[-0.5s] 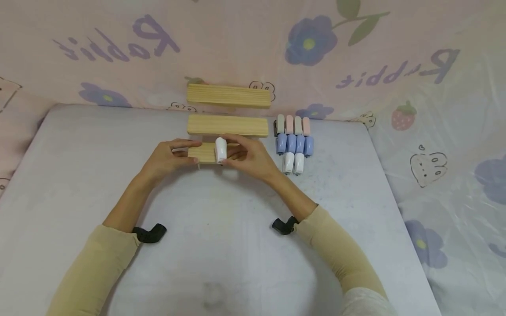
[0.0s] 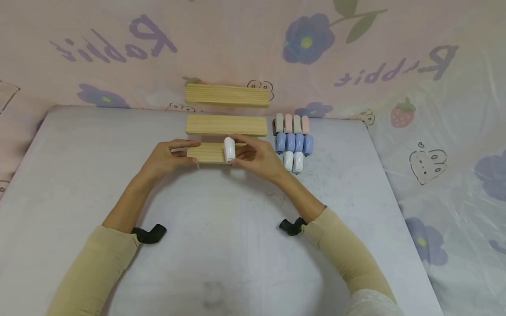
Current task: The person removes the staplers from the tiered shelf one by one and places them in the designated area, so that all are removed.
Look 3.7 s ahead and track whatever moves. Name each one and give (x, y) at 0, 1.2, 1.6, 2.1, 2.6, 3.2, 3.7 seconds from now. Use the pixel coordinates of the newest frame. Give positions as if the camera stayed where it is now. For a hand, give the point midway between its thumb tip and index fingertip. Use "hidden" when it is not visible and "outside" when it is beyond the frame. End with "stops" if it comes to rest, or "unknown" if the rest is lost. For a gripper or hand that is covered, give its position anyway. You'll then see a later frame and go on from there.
white mini stapler: (229, 149) (262, 146) (273, 148) (286, 153) (297, 156) (308, 158) (309, 161)
right hand: (232, 150) (267, 147) (278, 149) (292, 154) (303, 157) (314, 158) (316, 161)

